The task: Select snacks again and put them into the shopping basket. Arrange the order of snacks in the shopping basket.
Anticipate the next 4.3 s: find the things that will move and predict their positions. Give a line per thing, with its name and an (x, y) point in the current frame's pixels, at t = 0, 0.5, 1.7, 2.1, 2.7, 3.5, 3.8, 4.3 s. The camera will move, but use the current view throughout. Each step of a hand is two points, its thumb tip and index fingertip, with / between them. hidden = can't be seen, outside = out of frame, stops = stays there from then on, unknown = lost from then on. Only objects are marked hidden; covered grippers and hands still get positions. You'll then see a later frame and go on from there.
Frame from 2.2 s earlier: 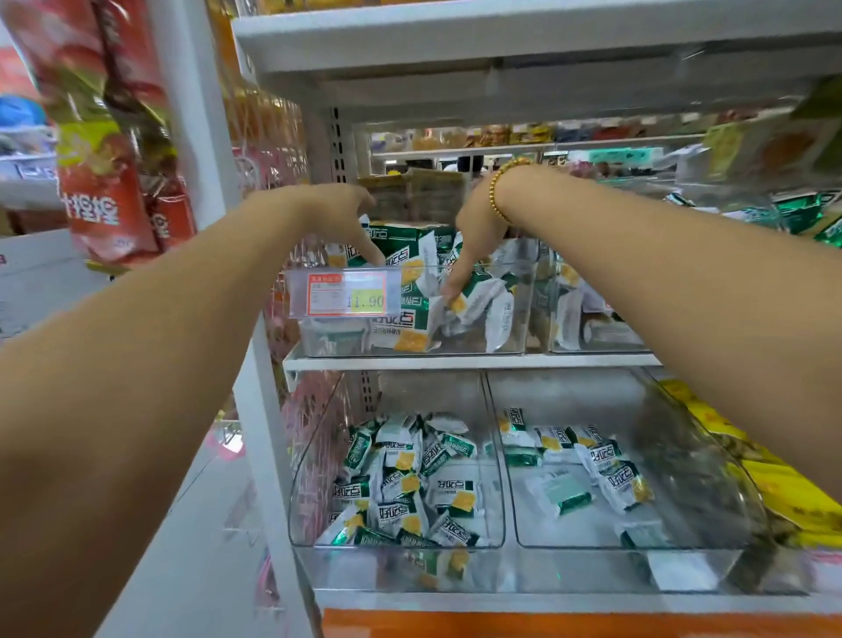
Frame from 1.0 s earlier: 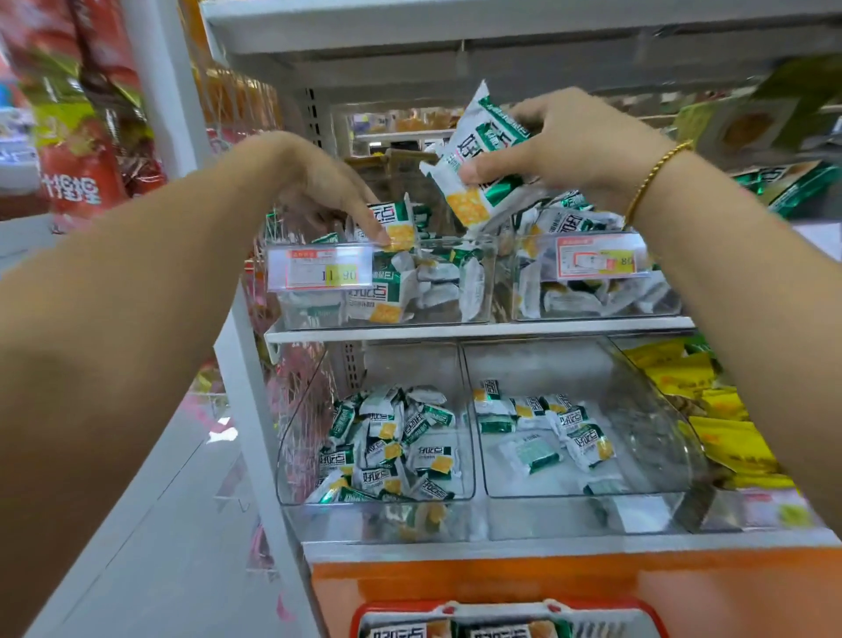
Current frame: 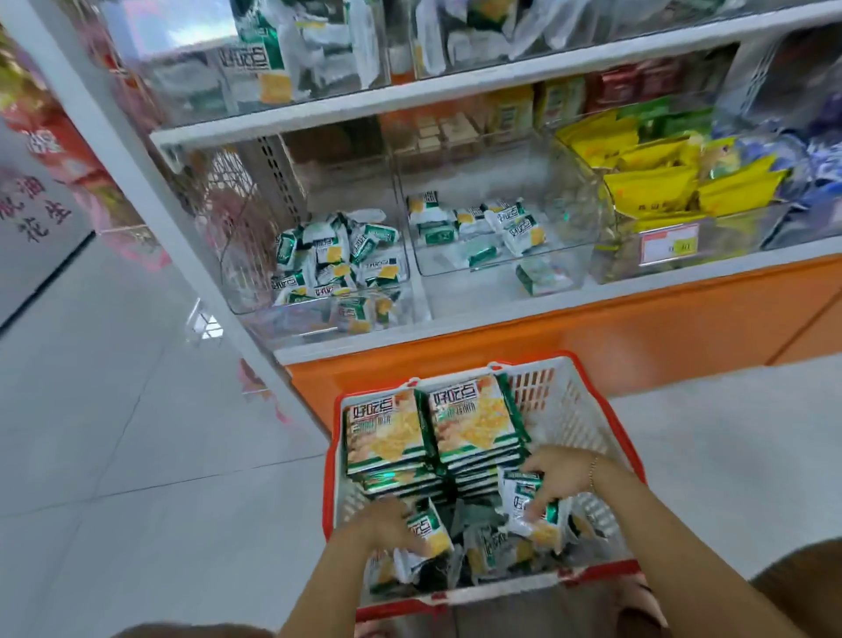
large green cracker pack: outside outside outside outside outside outside (450, 74) (415, 423)
large green cracker pack: hidden hidden outside outside outside outside outside (498, 381)
left hand: (433, 550)/(408, 509) (415, 414)/(417, 425) (268, 1)/outside outside outside outside (371, 185)/(387, 73) (390, 420)/(391, 370)
right hand: (515, 516)/(521, 490) (485, 412)/(485, 430) outside outside outside outside outside (547, 357)/(505, 358)

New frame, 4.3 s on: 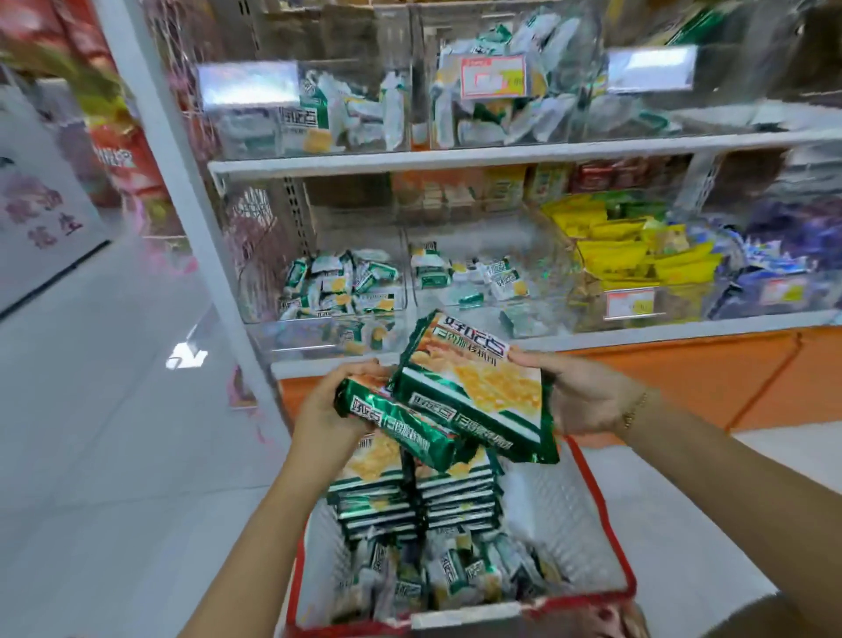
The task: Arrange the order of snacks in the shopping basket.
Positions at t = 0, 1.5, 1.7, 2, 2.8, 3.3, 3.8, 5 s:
large green cracker pack: (401, 421) (372, 545) (372, 545) (368, 547) (348, 420) (361, 440) stops
large green cracker pack: (476, 384) (450, 440) stops
left hand: (378, 423)/(385, 375) (383, 438)/(379, 433) (351, 474)/(343, 484) (325, 521)/(326, 531) (310, 428)/(327, 434) (343, 454)/(335, 455) (346, 338)/(336, 360) (517, 55)/(501, 29)
right hand: (517, 367)/(483, 375) (452, 410)/(456, 410) (451, 388)/(465, 389) (425, 569)/(393, 551) (365, 381)/(370, 376) (448, 387)/(458, 388) (451, 314)/(476, 330) (557, 70)/(511, 27)

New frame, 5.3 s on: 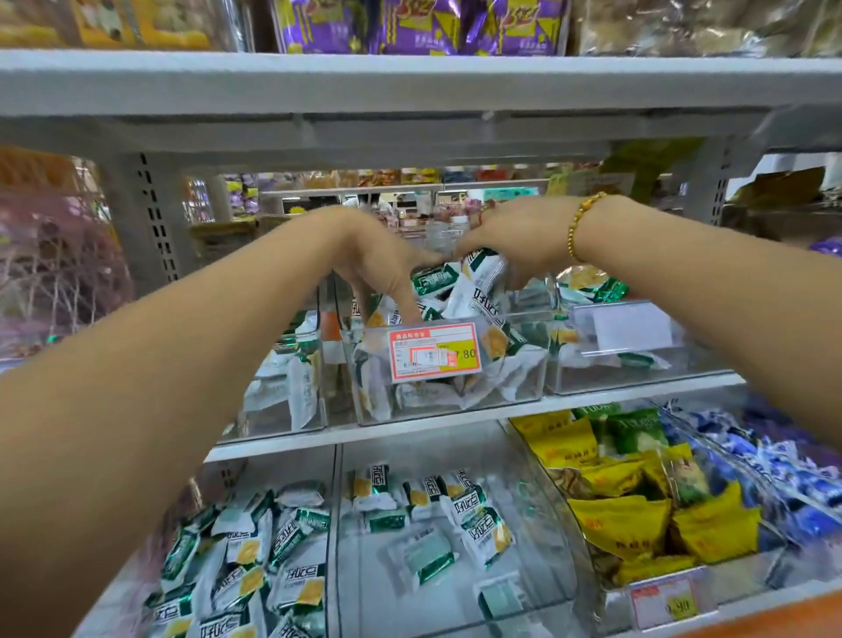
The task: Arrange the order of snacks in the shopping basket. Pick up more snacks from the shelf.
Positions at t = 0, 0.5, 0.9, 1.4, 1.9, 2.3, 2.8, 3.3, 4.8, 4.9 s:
handful of white-green snack packets: (476, 274) (525, 189) (539, 410) outside outside hidden hidden hidden hidden hidden
handful of white-green snack packets: (424, 284) (433, 230) (312, 478) outside outside hidden hidden hidden hidden hidden
handful of white-green snack packets: hidden hidden hidden hidden hidden (348, 559) (369, 490) (378, 506) outside outside
handful of white-green snack packets: hidden hidden hidden hidden hidden hidden (238, 540) (239, 554) outside outside
left hand: (421, 331)/(443, 259) (444, 285)/(443, 204) (353, 469)/(284, 354) outside outside (211, 614)/(193, 610) (263, 561)/(255, 489) (256, 566)/(278, 494) outside outside
right hand: (505, 290)/(450, 252) (534, 229)/(508, 162) (496, 491)/(476, 339) outside outside (415, 627)/(431, 605) (364, 468)/(390, 488) (352, 502)/(366, 502) outside outside

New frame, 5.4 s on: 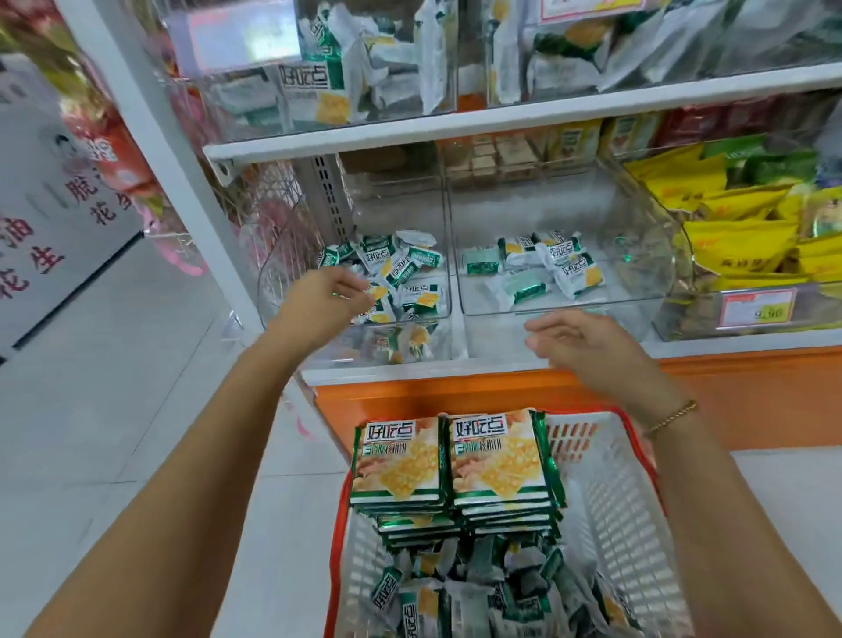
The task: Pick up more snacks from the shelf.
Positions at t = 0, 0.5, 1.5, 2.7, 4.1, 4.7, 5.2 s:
handful of white-green snack packets: (521, 285) (519, 287) (493, 261) (552, 264) hidden hidden hidden
handful of white-green snack packets: hidden (379, 303) (381, 270) (402, 256) hidden hidden hidden
handful of white-green snack packets: (570, 264) (570, 264) (570, 264) (570, 264) (570, 264) (565, 277) (596, 201)
left hand: (375, 295)/(370, 290) (377, 319)/(380, 285) (383, 280)/(367, 268) (418, 282)/(402, 243) (561, 252)/(545, 260) (529, 241)/(519, 237) (541, 256)/(531, 254)
right hand: (522, 338)/(521, 331) (518, 285)/(503, 255) (469, 254)/(477, 238) (516, 298)/(557, 248) (586, 245)/(592, 240) (583, 295)/(556, 256) (588, 231)/(602, 180)

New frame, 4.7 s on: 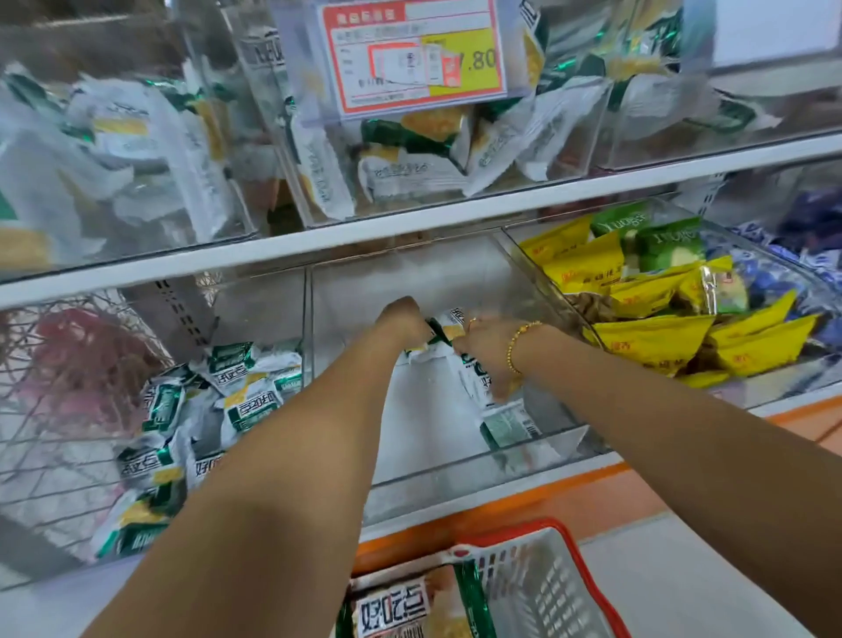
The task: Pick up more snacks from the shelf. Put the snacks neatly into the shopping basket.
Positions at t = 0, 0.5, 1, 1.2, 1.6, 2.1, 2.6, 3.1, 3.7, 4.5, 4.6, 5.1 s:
handful of white-green snack packets: (474, 372) (491, 302) (549, 306) (575, 331) (663, 509) outside outside outside hidden hidden hidden hidden
handful of white-green snack packets: (432, 337) (428, 345) (471, 330) (475, 338) (465, 325) outside outside outside hidden hidden hidden hidden
small pale green snack packet: (513, 434) (513, 434) (513, 434) (513, 434) (513, 434) (513, 434) (513, 434) (513, 434) (513, 434) (434, 382) (425, 375) (441, 345)
handful of white-green snack packets: hidden hidden hidden hidden hidden hidden hidden hidden (231, 474) (270, 371) (282, 364) (270, 355)
left hand: (426, 331)/(414, 324) (442, 348)/(430, 347) (473, 333)/(461, 332) (497, 343)/(465, 345) (477, 326)/(443, 320) outside outside outside (384, 507)/(388, 522) (288, 400)/(282, 341) (294, 400)/(289, 340) (293, 368)/(255, 333)
right hand: (497, 395)/(460, 344) (488, 342)/(494, 273) (524, 344)/(539, 285) (547, 369)/(557, 306) (635, 560)/(622, 466) outside outside (602, 616)/(589, 618) (485, 371)/(486, 369) (434, 397)/(439, 370) (424, 390)/(433, 368) (422, 379)/(438, 352)

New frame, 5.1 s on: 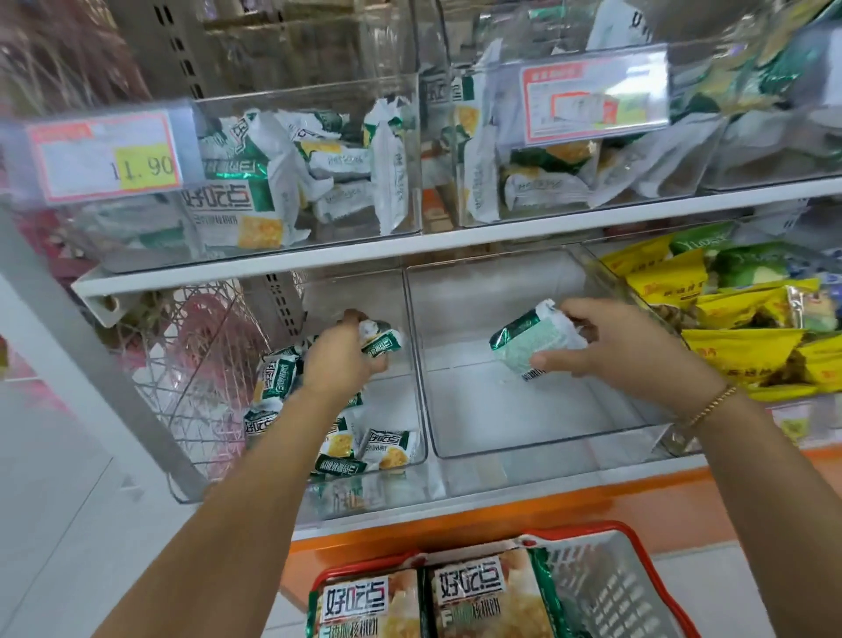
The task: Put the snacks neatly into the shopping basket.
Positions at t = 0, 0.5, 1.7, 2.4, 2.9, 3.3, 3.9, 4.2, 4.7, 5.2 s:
small pale green snack packet: (537, 339) (655, 552) hidden hidden hidden hidden hidden hidden hidden hidden
handful of white-green snack packets: (378, 341) (534, 626) hidden hidden hidden hidden hidden hidden hidden hidden
handful of white-green snack packets: (388, 451) (388, 451) (388, 451) (367, 442) (395, 436) (377, 459) (374, 404) (628, 536) outside outside
handful of white-green snack packets: (338, 447) (338, 447) hidden (313, 445) (311, 436) (320, 436) (309, 381) (495, 545) outside hidden
left hand: (392, 354)/(360, 322) (556, 622)/(477, 554) (384, 412)/(370, 461) (301, 473)/(309, 459) (317, 428)/(294, 426) (331, 451)/(319, 427) (315, 420)/(309, 370) (531, 632)/(493, 515) outside outside
right hand: (527, 364)/(539, 343) (646, 566)/(681, 579) (464, 442)/(491, 450) (352, 458)/(369, 426) (388, 465)/(393, 423) (368, 481)/(391, 431) (382, 454)/(398, 400) (600, 586)/(612, 530) outside (641, 588)/(637, 596)

